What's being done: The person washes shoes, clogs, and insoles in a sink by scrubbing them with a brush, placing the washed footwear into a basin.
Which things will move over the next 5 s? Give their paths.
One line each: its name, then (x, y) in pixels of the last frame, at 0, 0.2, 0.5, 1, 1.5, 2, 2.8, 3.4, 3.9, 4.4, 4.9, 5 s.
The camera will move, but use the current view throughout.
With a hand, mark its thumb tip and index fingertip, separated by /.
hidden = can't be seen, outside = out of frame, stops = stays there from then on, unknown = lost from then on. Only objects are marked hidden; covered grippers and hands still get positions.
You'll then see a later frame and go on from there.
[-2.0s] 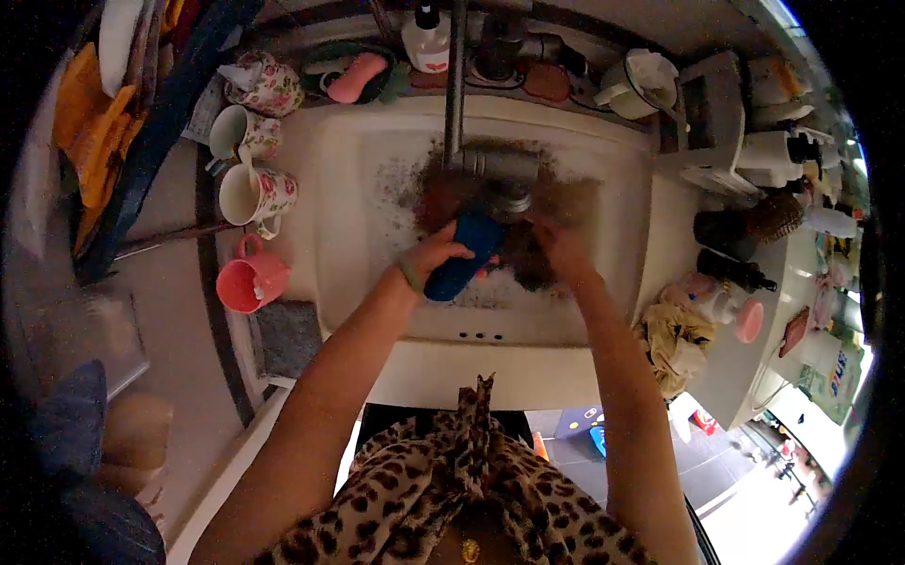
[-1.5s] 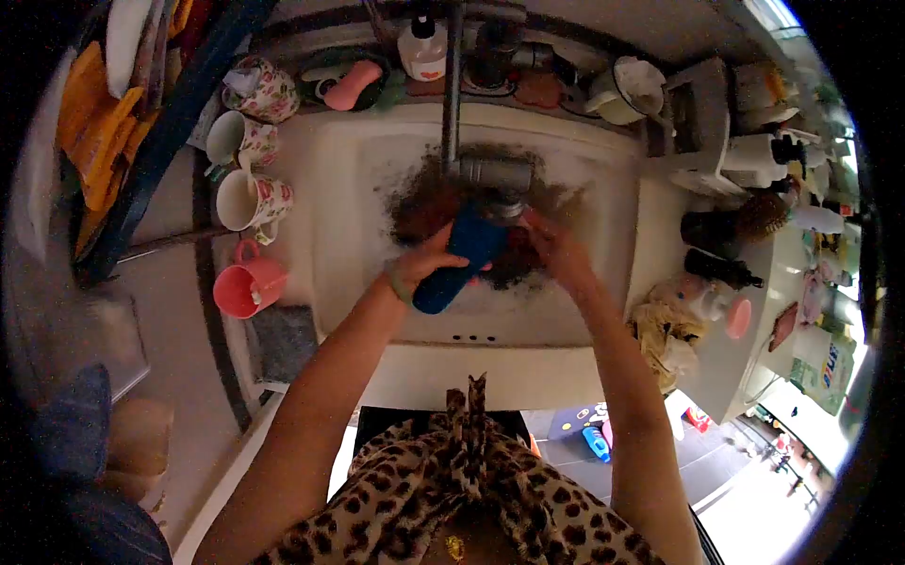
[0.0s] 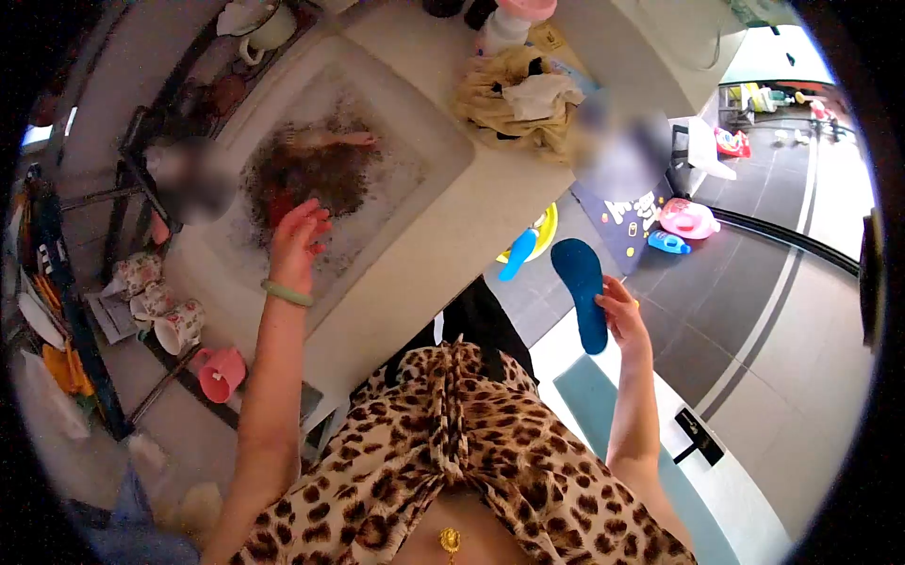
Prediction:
blue insole: (584, 292) (546, 248) hidden hidden hidden hidden hidden hidden hidden hidden hidden hidden
scrub brush with handle: (320, 140) (320, 140) (320, 140) (304, 151) (304, 209) (299, 181) (299, 209) (290, 202) (304, 191) (298, 212) (310, 189) (303, 214)
red insole with dark patches: (284, 202) (284, 202) (279, 204) (320, 204) (306, 201) (307, 197) (285, 210) (277, 225) (286, 220) (301, 215) (309, 213) (306, 208)
left hand: (313, 218)/(315, 204) (303, 222)/(304, 209) (288, 219)/(285, 211) (318, 208)/(317, 209) (274, 213)/(287, 192) (276, 211)/(286, 186) (280, 204)/(291, 188) (287, 201)/(291, 191) (282, 207)/(294, 184) (303, 202)/(313, 186) (270, 219)/(275, 199) (269, 213)/(281, 192)
right hand: (596, 298)/(596, 277) (575, 297)/(588, 283) (546, 190)/(534, 179) (332, 147)/(315, 133) (345, 212)/(321, 204) (322, 189)/(299, 181) (328, 224)/(315, 213) (320, 213)/(302, 206) (330, 198)/(313, 189) (331, 225)/(311, 216) (340, 206)/(319, 190) (341, 228)/(315, 219)

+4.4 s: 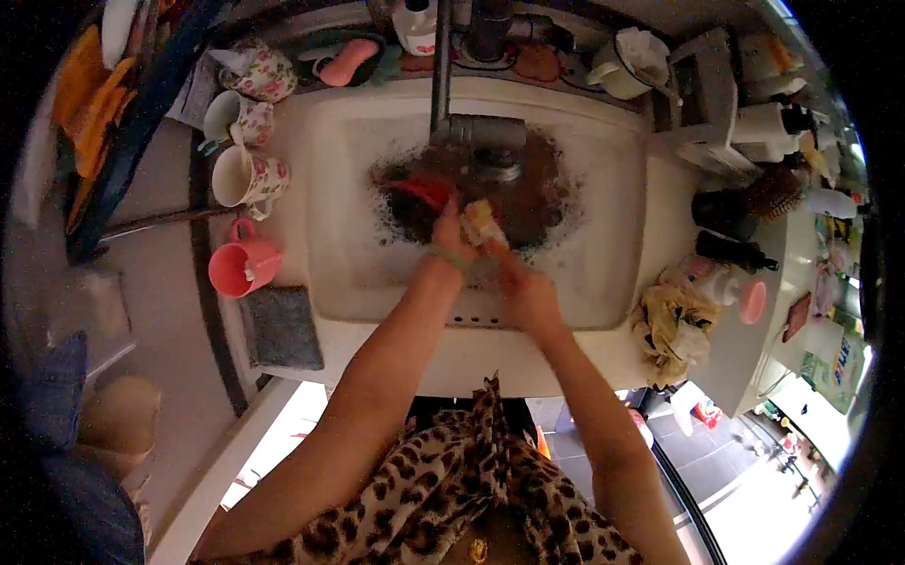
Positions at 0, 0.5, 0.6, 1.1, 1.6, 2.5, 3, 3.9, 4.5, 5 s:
scrub brush with handle: (484, 227) (495, 209) (479, 228) (474, 254) (484, 220) (537, 193) (520, 203) (523, 198) (460, 221) (537, 196)
red insole with dark patches: (437, 195) (459, 214) (464, 209) (466, 224) (486, 292) (477, 213) (482, 201) (484, 215) (453, 252) (496, 252)
left hand: (460, 197)/(480, 194) (435, 187)/(455, 176) (445, 185)/(471, 180) (445, 188)/(480, 187) (455, 198)/(484, 202) (464, 181)/(441, 173) (483, 188)/(499, 186) (472, 194)/(488, 192) (460, 244)/(474, 205) (498, 250)/(492, 211)
right hand: (500, 271)/(491, 245) (503, 250)/(502, 219) (498, 276)/(487, 245) (500, 294)/(489, 268) (503, 261)/(493, 240) (546, 224)/(542, 207) (529, 236)/(524, 211) (528, 217)/(525, 192) (492, 237)/(484, 223) (542, 264)/(544, 245)

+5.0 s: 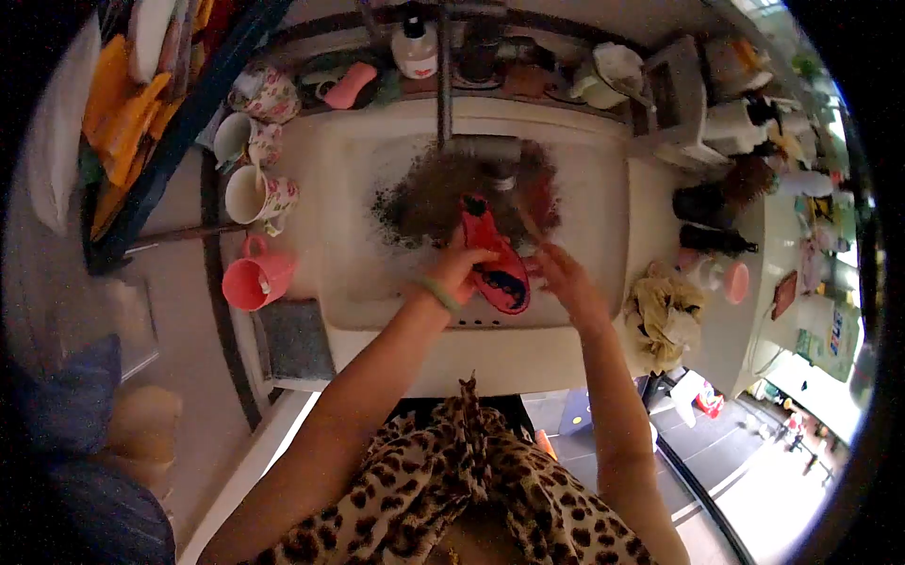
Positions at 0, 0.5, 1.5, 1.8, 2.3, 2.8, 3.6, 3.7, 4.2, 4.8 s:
scrub brush with handle: (520, 212) (520, 212) hidden hidden hidden (496, 224) (474, 215) (474, 216) (496, 212) (500, 209)
red insole with dark patches: (492, 256) (602, 408) hidden hidden hidden hidden hidden hidden hidden hidden
red insole with dark patches: (543, 198) (543, 198) (518, 207) (420, 200) (450, 206) (461, 194) (449, 201) (441, 201) (449, 218) (447, 213)
left hand: (494, 253)/(487, 219) (526, 224)/(526, 217) (508, 193)/(491, 179) (399, 182)/(390, 173) (435, 184)/(442, 180) (472, 196)/(489, 195) (451, 190)/(477, 183) (448, 194)/(475, 186) (460, 208)/(485, 203) (444, 202)/(474, 197)
right hand: (535, 263)/(535, 246) (619, 441)/(624, 411) (606, 317)/(601, 296) (513, 212)/(510, 192) (509, 208)/(520, 194) (513, 263)/(518, 241) (493, 251)/(488, 234) (496, 246)/(490, 229) (497, 230)/(493, 214) (505, 243)/(500, 225)

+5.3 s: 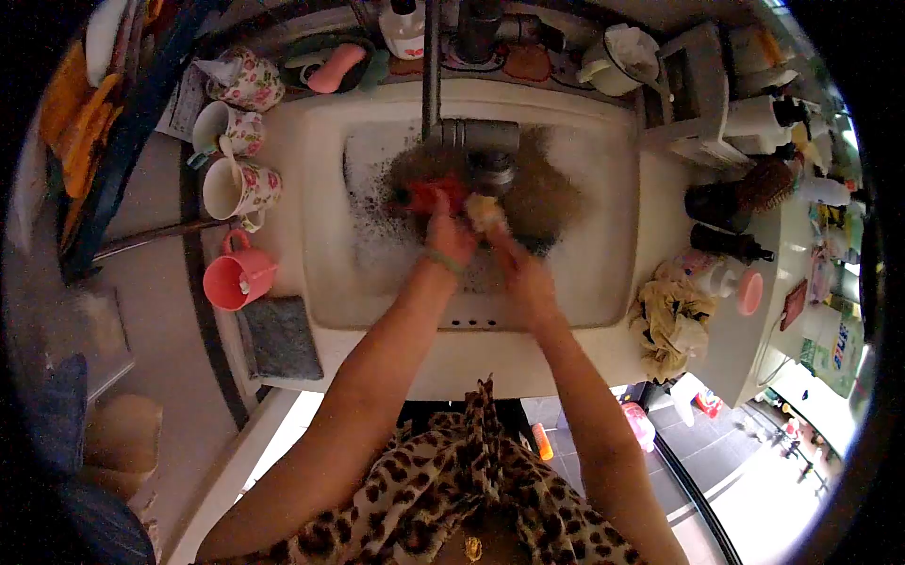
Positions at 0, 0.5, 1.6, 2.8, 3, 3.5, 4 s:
scrub brush with handle: (488, 218) (498, 205) (526, 203) (476, 210) (461, 206) (524, 194) (470, 187)
red insole with dark patches: (445, 198) (451, 201) (489, 222) (472, 259) (470, 254) (458, 228) (443, 188)
left hand: (438, 190)/(472, 188) (445, 193)/(483, 192) (477, 198)/(502, 202) (447, 184)/(482, 192) (436, 181)/(470, 184) (436, 163)/(451, 168) (451, 176)/(462, 173)
right hand: (501, 254)/(495, 228) (504, 238)/(502, 215) (525, 216)/(529, 207) (499, 250)/(491, 231) (476, 248)/(476, 230) (530, 214)/(531, 198) (495, 228)/(492, 206)

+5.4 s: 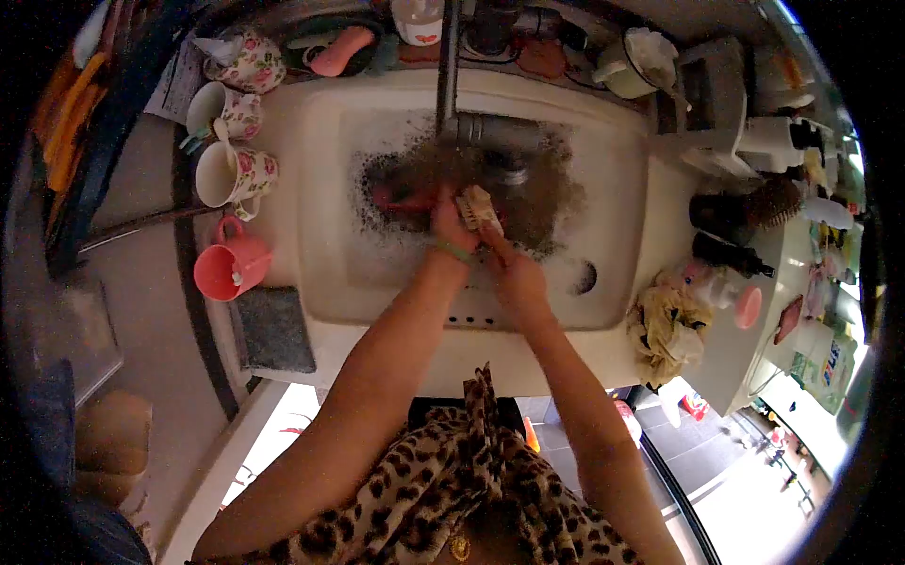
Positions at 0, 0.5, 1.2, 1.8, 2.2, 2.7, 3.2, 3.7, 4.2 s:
scrub brush with handle: (479, 212) (536, 199) (472, 220) (545, 193) (545, 193) (545, 193) (549, 190) (539, 174) (490, 195)
red insole with dark patches: (427, 199) (473, 214) (460, 258) (517, 264) (615, 392) (570, 400) hidden hidden hidden
black insole: hidden hidden hidden hidden (486, 235) (486, 235) (466, 234) (472, 205) (487, 225)
left hand: (441, 181)/(467, 174) (474, 198)/(494, 195) (474, 252)/(486, 205) (526, 267)/(523, 217) (537, 288)/(546, 267) (471, 238)/(479, 217) (453, 222)/(436, 203) (456, 163)/(466, 161) (446, 169)/(496, 171)
right hand: (502, 250)/(493, 228) (539, 226)/(537, 202) (503, 249)/(499, 237) (556, 279)/(560, 252) (621, 431)/(634, 402) (588, 435)/(596, 422) (566, 210)/(562, 185) (543, 191)/(548, 168) (507, 224)/(495, 198)

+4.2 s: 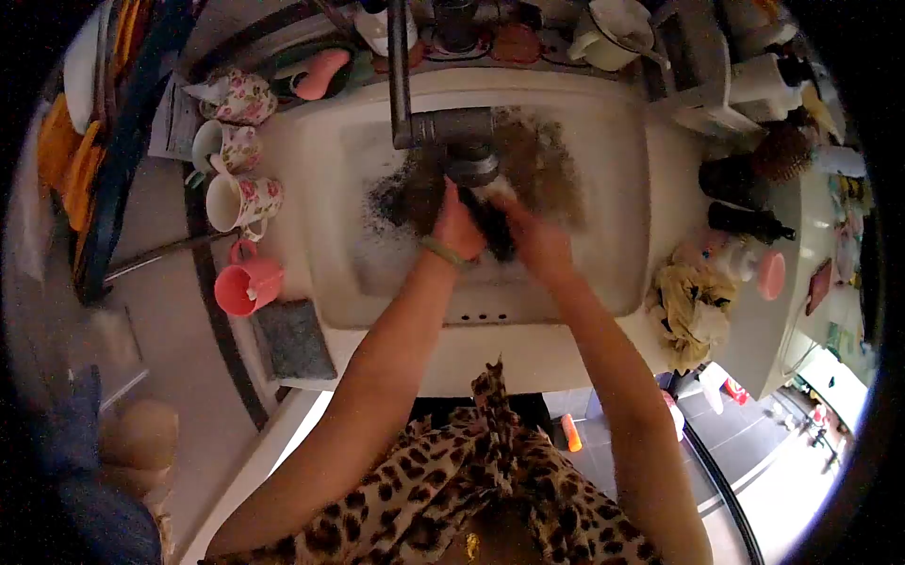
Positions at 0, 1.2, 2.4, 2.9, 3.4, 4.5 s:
scrub brush with handle: (496, 194) (503, 180) (475, 168) (469, 214) (462, 176) (456, 171)
black insole: (488, 223) (485, 225) (469, 220) (457, 203) (447, 194) (417, 173)
left hand: (445, 174)/(495, 170) (447, 169)/(488, 166) (437, 172)/(475, 171) (432, 167)/(457, 164) (436, 179)/(461, 172) (442, 169)/(460, 164)
right hand: (512, 221)/(497, 197) (511, 201)/(496, 185) (496, 208)/(486, 190) (482, 250)/(469, 225) (476, 208)/(469, 192) (480, 213)/(473, 188)

